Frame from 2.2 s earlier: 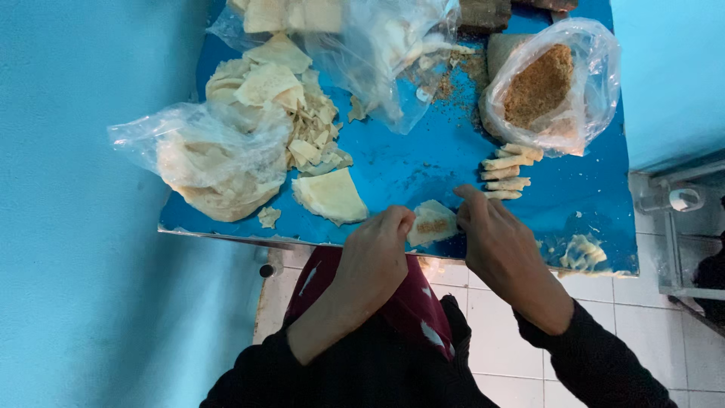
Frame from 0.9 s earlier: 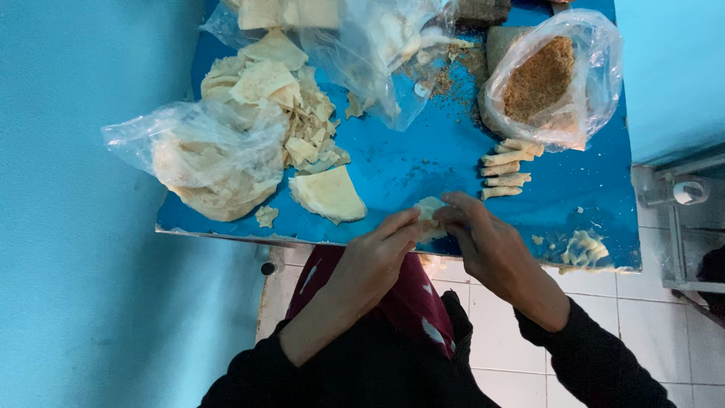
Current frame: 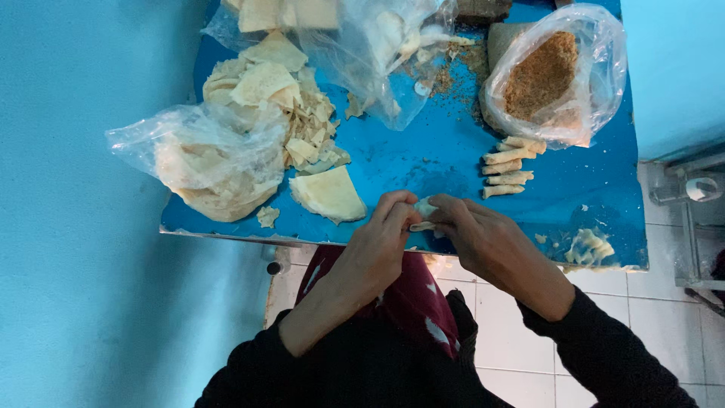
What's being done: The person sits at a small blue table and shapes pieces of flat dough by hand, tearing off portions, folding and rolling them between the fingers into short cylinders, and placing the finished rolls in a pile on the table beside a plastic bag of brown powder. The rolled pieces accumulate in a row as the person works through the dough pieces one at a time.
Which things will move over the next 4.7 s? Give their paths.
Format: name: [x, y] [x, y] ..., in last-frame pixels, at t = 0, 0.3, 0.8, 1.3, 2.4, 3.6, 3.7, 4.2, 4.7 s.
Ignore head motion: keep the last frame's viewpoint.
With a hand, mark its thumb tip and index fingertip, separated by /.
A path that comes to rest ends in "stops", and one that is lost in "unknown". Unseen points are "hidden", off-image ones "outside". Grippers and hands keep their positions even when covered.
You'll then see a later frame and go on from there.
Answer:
thin dough wrapper rolled with brown filling: [424, 215] [425, 214] [429, 212] [433, 218] [430, 207] [431, 218] [432, 217] [429, 212] [429, 199]
left hand: [406, 233]/[413, 218] [409, 229]/[418, 221] [424, 242]/[428, 227] [419, 222]/[419, 218] [414, 236]/[418, 226] [413, 225]/[416, 217] [412, 227]/[416, 218] [417, 249]/[414, 214] [411, 214]/[386, 156]
right hand: [439, 229]/[435, 201] [440, 228]/[438, 200] [450, 248]/[444, 219] [436, 215]/[435, 185] [450, 232]/[443, 196] [446, 219]/[435, 184] [445, 219]/[436, 181] [460, 254]/[444, 211] [480, 213]/[457, 162]

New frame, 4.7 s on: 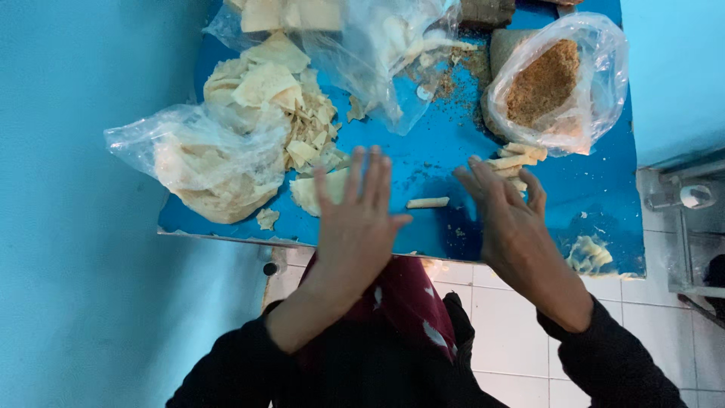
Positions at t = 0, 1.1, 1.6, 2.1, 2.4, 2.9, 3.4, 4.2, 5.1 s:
thin dough wrapper rolled with brown filling: hidden hidden [331, 181] [401, 179] [418, 192] [442, 202] [434, 109] [423, 200] [419, 219]
left hand: [410, 217]/[386, 159] [321, 203]/[314, 171] [320, 193]/[310, 164] [334, 193]/[329, 164] [417, 215]/[415, 181] [414, 213]/[421, 192] [351, 210]/[356, 192] [408, 211]/[422, 207] [410, 217]/[412, 215]
right hand: [479, 218]/[457, 167] [526, 151]/[528, 109] [345, 195]/[349, 147] [420, 170]/[432, 144] [430, 204]/[450, 174] [453, 204]/[470, 148] [458, 134]/[449, 104] [426, 222]/[452, 183] [438, 215]/[461, 181]

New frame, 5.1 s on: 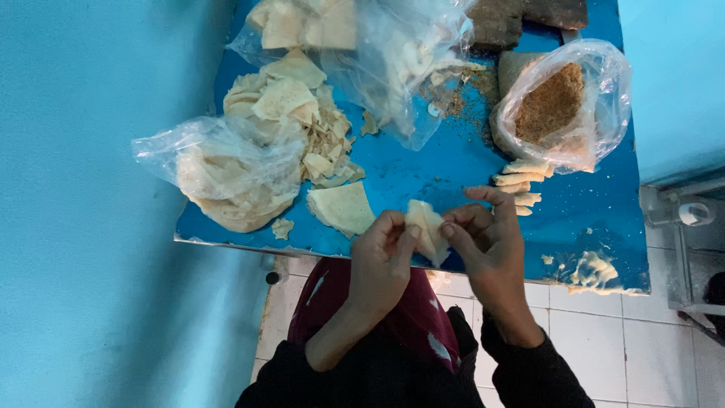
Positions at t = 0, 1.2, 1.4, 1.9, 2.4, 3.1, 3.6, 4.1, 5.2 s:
thin dough wrapper rolled with brown filling: [427, 231] [443, 236] stops
left hand: [418, 229]/[419, 227] [413, 257]/[417, 250] [412, 256]/[418, 247] [416, 268]/[422, 254] [417, 270]/[424, 254] [415, 267]/[423, 254] [415, 268]/[420, 254] [415, 245]/[404, 235] [423, 244]/[417, 241]
right hand: [446, 227]/[468, 195] [604, 307]/[577, 262] [597, 314]/[567, 274] [489, 241]/[454, 223] [474, 229]/[459, 211] [544, 104]/[551, 80] [516, 109]/[542, 69] [545, 128]/[570, 92] [482, 242]/[479, 206]

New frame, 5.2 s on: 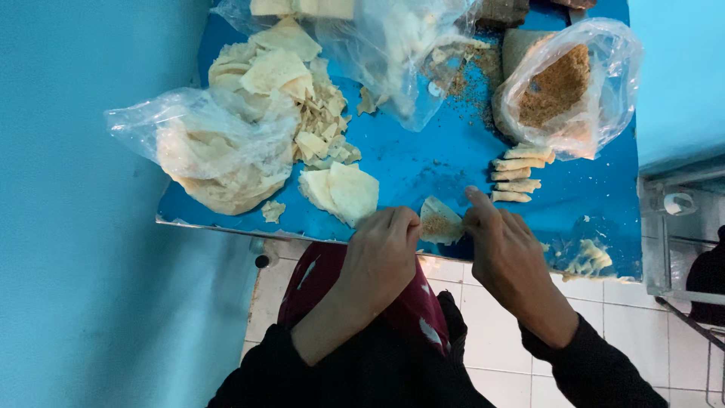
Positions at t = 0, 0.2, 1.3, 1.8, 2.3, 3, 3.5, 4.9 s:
thin dough wrapper rolled with brown filling: [439, 222] [442, 223] [430, 208] [435, 214] [433, 204] [434, 212] [498, 178] hidden
thin dough wrapper rolled with brown filling: [353, 190] [353, 190] [353, 190] [353, 190] [353, 190] [353, 190] [364, 196] [477, 202]
left hand: [417, 230]/[412, 227] [416, 233]/[418, 225] [421, 239]/[426, 226] [421, 212]/[424, 214] [416, 228]/[416, 223] [435, 232]/[418, 179] [352, 172]/[350, 169] [408, 200]/[403, 187]
right hand: [477, 229]/[476, 192] [478, 231]/[481, 186] [448, 222]/[441, 177] [445, 216]/[436, 164] [451, 221]/[445, 180] [484, 241]/[451, 192] [504, 182]/[522, 144] [496, 192]/[518, 159]

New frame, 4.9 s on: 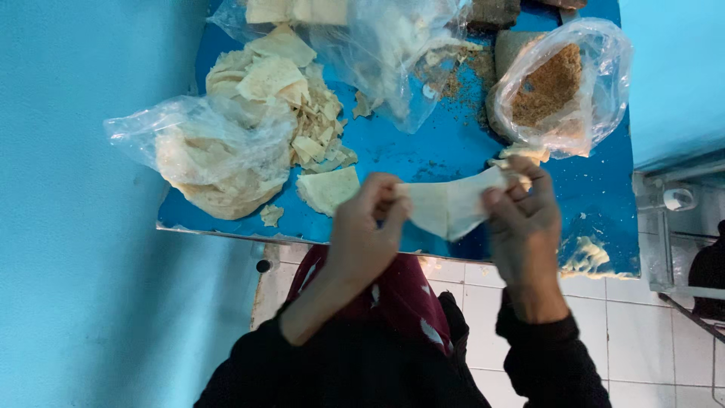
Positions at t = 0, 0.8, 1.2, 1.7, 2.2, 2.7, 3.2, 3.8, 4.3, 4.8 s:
thin dough wrapper rolled with brown filling: [473, 202] [437, 219] stops
thin pale dough wrapper: [421, 206] [332, 190] stops
left hand: [406, 201]/[401, 188] [415, 244]/[416, 227] [414, 259]/[414, 234] [414, 267]/[419, 237] [415, 262]/[428, 237] [419, 260]/[413, 234] [420, 259]/[415, 237] [416, 260]/[411, 238] [416, 262]/[413, 239] [404, 228]/[399, 213]
right hand: [493, 192]/[514, 159] [503, 237]/[485, 201] [616, 304]/[584, 254] [595, 282]/[557, 263] [468, 224]/[427, 198] [472, 217]/[434, 203] [479, 225]/[435, 195] [551, 97]/[539, 63] [519, 112]/[540, 69] [528, 77]/[564, 30]

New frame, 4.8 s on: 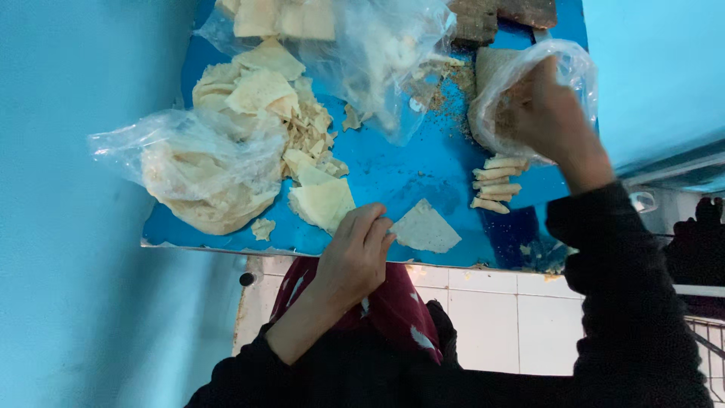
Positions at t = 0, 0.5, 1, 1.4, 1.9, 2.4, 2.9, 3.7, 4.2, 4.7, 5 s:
thin dough wrapper rolled with brown filling: [426, 229] [426, 229] [425, 229] [429, 228] [425, 226] [423, 222] [425, 211] [423, 223] [425, 219] [455, 195] hidden
thin pale dough wrapper: [324, 202] [324, 202] [324, 202] [324, 202] [324, 202] [324, 202] [324, 202] [324, 202] [324, 202] [343, 201] [375, 198]
left hand: [393, 237]/[388, 222] [399, 234]/[391, 226] [397, 234]/[390, 221] [409, 234]/[405, 230] [401, 252]/[417, 235] [413, 227]/[414, 225] [411, 232]/[413, 225] [405, 236]/[406, 229] [431, 251]/[423, 201] [339, 192]/[335, 193] [349, 183]/[348, 181]
right hand: [506, 90]/[537, 47] [423, 232]/[435, 204] [485, 255]/[462, 228] [467, 235]/[460, 205] [447, 246]/[455, 201] [433, 233]/[423, 171] [443, 234]/[435, 196] [439, 229]/[435, 186] [463, 263]/[438, 214] [455, 198]/[464, 161] [496, 194]/[519, 149]

